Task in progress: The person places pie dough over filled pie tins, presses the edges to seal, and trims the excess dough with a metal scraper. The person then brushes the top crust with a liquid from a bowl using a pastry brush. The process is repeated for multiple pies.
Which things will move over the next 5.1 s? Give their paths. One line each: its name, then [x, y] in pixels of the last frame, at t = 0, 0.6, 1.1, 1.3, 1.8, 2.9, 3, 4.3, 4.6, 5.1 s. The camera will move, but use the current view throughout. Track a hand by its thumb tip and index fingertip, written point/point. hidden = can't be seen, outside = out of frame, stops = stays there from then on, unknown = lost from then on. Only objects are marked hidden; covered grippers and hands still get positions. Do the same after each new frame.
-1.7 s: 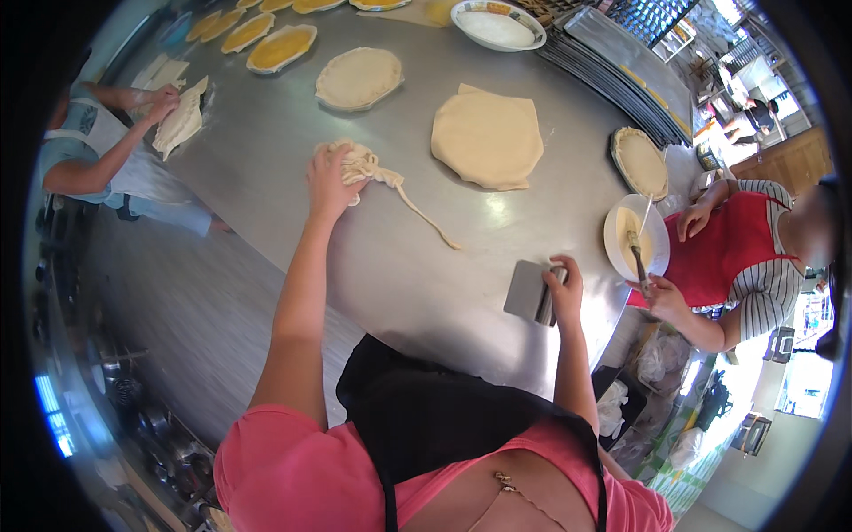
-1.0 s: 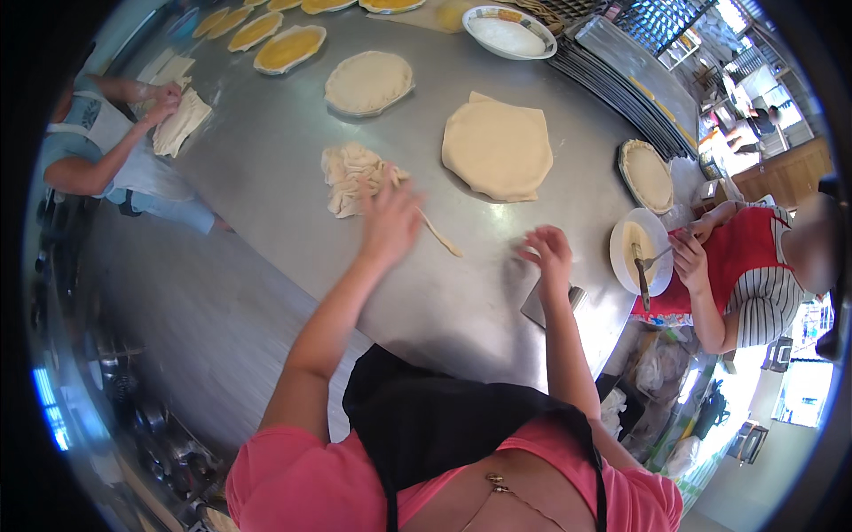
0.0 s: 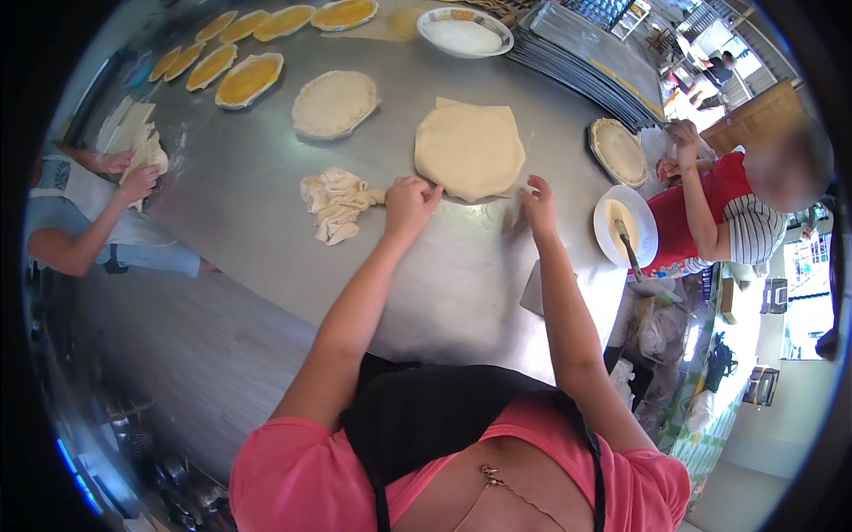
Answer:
pie with top crust in a metal tin: [469, 150] [469, 151] [470, 150] [472, 152] [469, 212] [462, 243] [463, 245] [467, 232] [456, 241] [453, 238]
left hand: [430, 198]/[425, 199] [387, 155]/[392, 145] [411, 131]/[399, 122] [423, 144]/[417, 143] [415, 208]/[415, 200] [383, 277]/[385, 264] [382, 276]/[385, 263] [409, 252]/[410, 245] [434, 295]/[442, 284] [491, 309]/[499, 306]
right hand: [517, 191]/[529, 179] [513, 201]/[517, 201] [526, 213]/[530, 211] [524, 217]/[529, 215] [473, 270]/[463, 264] [436, 269]/[433, 271] [434, 267]/[432, 269] [425, 204]/[430, 201] [412, 247]/[411, 245] [431, 273]/[427, 274]

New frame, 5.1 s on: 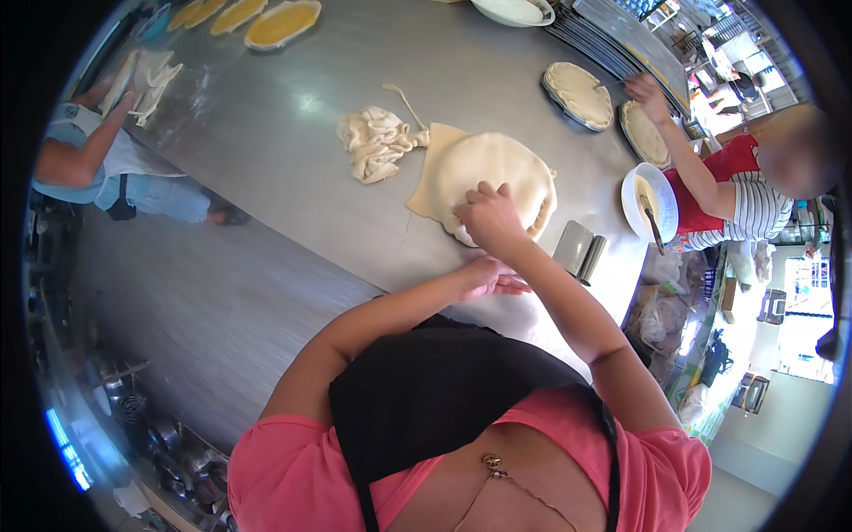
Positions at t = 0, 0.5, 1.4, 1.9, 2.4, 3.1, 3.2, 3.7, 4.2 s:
pie with top crust in a metal tin: [495, 186] [497, 189] [497, 188] [498, 185] [497, 188] [496, 204] stops
left hand: [523, 262]/[530, 262] [444, 251]/[452, 248] [516, 251]/[528, 251] [509, 253]/[518, 261] [431, 212]/[435, 207] [446, 247]/[457, 249] [445, 251]/[454, 253] [420, 214]/[429, 217] [438, 180]/[442, 176]
right hand: [467, 222]/[462, 222] [459, 179]/[457, 179] [458, 197]/[457, 200] [458, 188]/[457, 187] [462, 156]/[466, 154] [452, 192]/[453, 191] [456, 191]/[459, 187] [473, 169]/[475, 167] [493, 161]/[495, 157]

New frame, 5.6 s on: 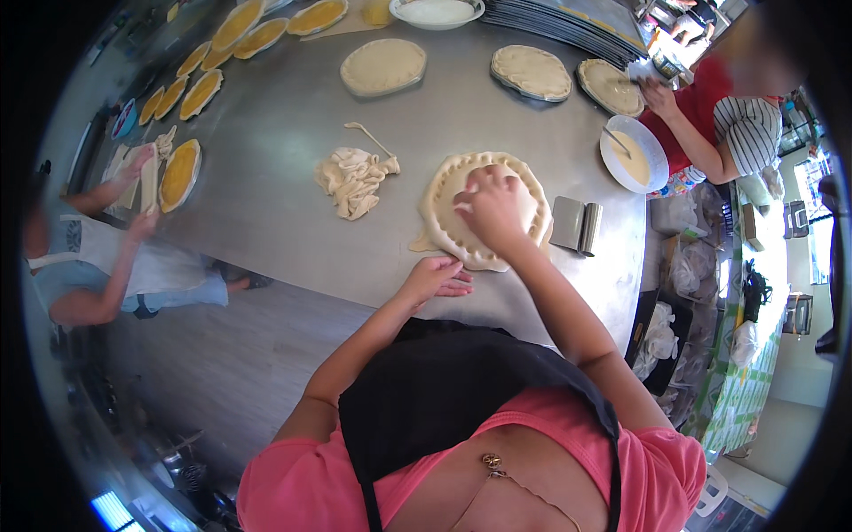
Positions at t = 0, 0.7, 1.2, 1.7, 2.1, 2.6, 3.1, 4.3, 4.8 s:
pie with top crust in a metal tin: [486, 209] [485, 210] [468, 214] [435, 225] [400, 181] [358, 160] [383, 149] [380, 163] [402, 168]
metal dough scraper: [575, 225] [575, 225] [575, 225] [575, 225] [572, 213] [515, 201] [487, 192] [513, 184] [528, 207]
left hand: [460, 261]/[467, 268] [447, 159]/[445, 155] [425, 171]/[432, 173] [353, 227]/[388, 213] [373, 230]/[383, 204] [387, 183]/[366, 164] [424, 184]/[386, 161] [352, 230]/[350, 195] [346, 233]/[344, 187]
right hand: [461, 212]/[460, 207] [517, 281]/[514, 286] [519, 247]/[509, 241] [456, 141]/[456, 157] [580, 211]/[608, 213] [508, 211]/[531, 190] [486, 210]/[497, 188] [519, 183]/[536, 167] [541, 213]/[551, 204]

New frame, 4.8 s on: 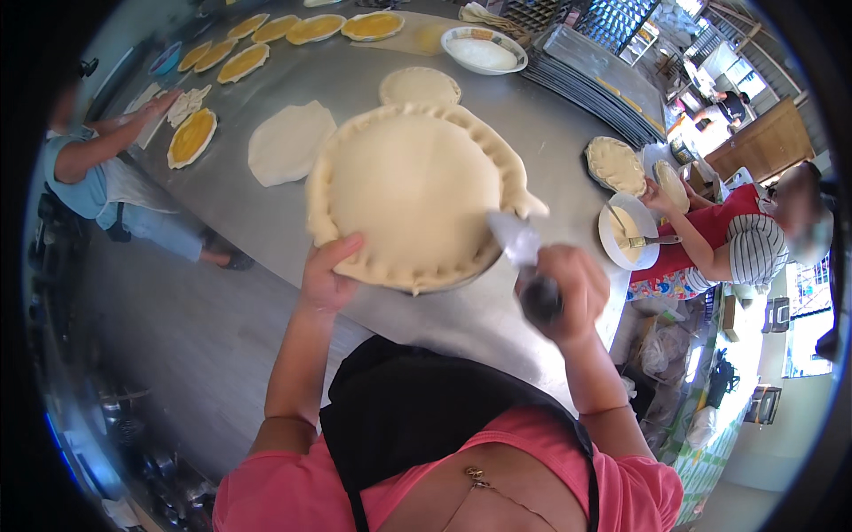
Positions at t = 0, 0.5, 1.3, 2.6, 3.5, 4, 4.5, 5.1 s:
pie with top crust in a metal tin: [415, 196] [432, 217] [431, 221] [437, 210] [407, 189] [421, 200] [437, 220] [444, 248]
metal dough scraper: [524, 258] [540, 265] [520, 278] hidden [514, 258] [496, 265] [546, 262] [564, 273]
left hand: [349, 241]/[357, 197] [354, 244]/[372, 206] [337, 196]/[374, 183] [396, 240]/[394, 212] [374, 229]/[364, 201] [368, 234]/[374, 207] [361, 251]/[376, 211] [356, 222]/[393, 206]
right hand: [531, 267]/[544, 261] [541, 262]/[560, 259] [511, 287]/[523, 263] [485, 252]/[490, 248] [516, 274]/[522, 254] [514, 280]/[516, 275] [550, 276]/[558, 264] [567, 266]/[578, 263]

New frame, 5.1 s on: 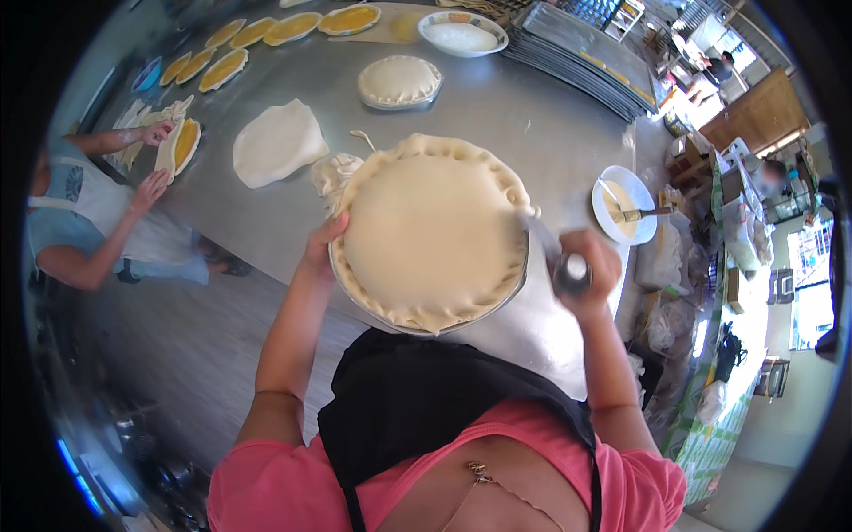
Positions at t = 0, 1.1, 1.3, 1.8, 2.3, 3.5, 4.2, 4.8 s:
pie with top crust in a metal tin: [429, 234] [450, 207] [433, 197] [420, 192] [427, 205] [424, 232] [424, 247] [503, 153]
metal dough scraper: [552, 250] [536, 259] [536, 259] [508, 269] [529, 246] [545, 238] [523, 232] [562, 286]
left hand: [337, 215]/[374, 196] [370, 211]/[403, 194] [364, 213]/[383, 192] [340, 200]/[366, 179] [335, 205]/[368, 182] [352, 169]/[387, 171] [372, 169]/[402, 180] [459, 139]/[474, 145]
right hand: [556, 243]/[566, 239] [520, 215]/[492, 205] [497, 230]/[488, 216] [509, 267]/[521, 257] [517, 245]/[533, 245] [539, 251]/[552, 248] [511, 225]/[525, 220] [562, 276]/[572, 282]

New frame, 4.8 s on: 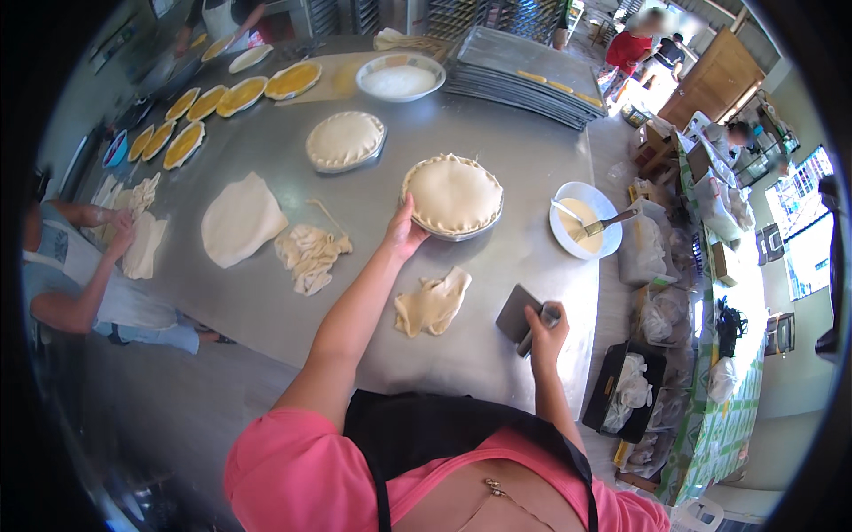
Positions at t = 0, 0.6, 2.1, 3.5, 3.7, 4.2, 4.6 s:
pie with top crust in a metal tin: [453, 196] [492, 134] [423, 123] stops
metal dough scraper: [527, 319] [528, 327] [485, 277] stops
pile of dough scraps: [310, 255] [310, 255] [333, 265] [305, 265] [304, 266] [286, 274] [268, 286]
crimped pie in a metal tin: [346, 141] [346, 141] [346, 141] [395, 163] [453, 178] [432, 172] [432, 172]
left hand: [407, 191]/[424, 191] [479, 127]/[469, 145] [331, 251]/[336, 232] [350, 262]/[337, 233] [349, 273]/[332, 239] [327, 302]/[317, 269] [302, 302]/[291, 271]
right hand: [529, 307]/[541, 310] [533, 319]/[543, 323] [337, 298]/[362, 234] [449, 168]/[443, 171] [508, 183]/[505, 186] [299, 190]/[297, 194] [287, 191]/[285, 201]

